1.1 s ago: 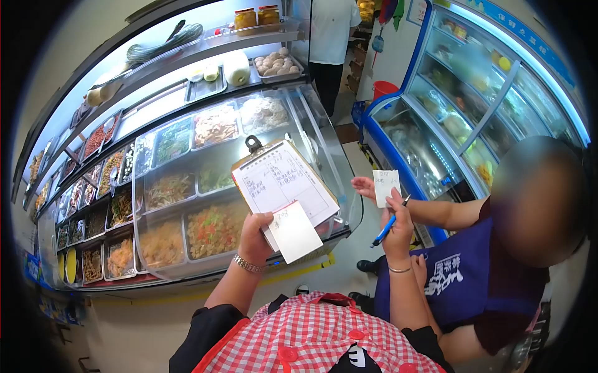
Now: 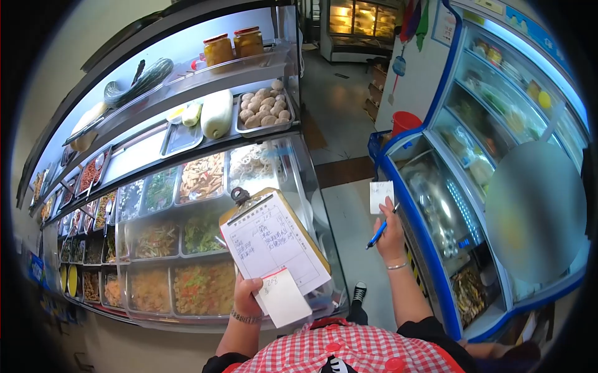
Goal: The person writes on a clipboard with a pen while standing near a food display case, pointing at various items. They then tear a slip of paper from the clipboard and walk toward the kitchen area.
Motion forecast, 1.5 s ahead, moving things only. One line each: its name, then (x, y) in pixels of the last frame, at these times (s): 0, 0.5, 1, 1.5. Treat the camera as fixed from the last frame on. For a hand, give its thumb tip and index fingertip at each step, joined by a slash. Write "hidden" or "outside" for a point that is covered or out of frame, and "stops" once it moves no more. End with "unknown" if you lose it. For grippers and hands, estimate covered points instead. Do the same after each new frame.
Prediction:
clipboard with order form: (273, 242) (363, 177) (358, 117) (343, 64)
small white notepad: (283, 297) (384, 208) (375, 137) (349, 74)
torn white paper slip: (381, 197) (405, 161) (370, 91) (388, 82)
blue pen: (381, 229) (412, 180) (382, 108) hidden
left hand: (258, 281)/(268, 252) (366, 196)/(357, 188) (363, 127)/(356, 123) (340, 66)/(341, 68)
right hand: (381, 220)/(384, 206) (409, 176)/(408, 166) (378, 105)/(376, 96) (388, 90)/(388, 83)

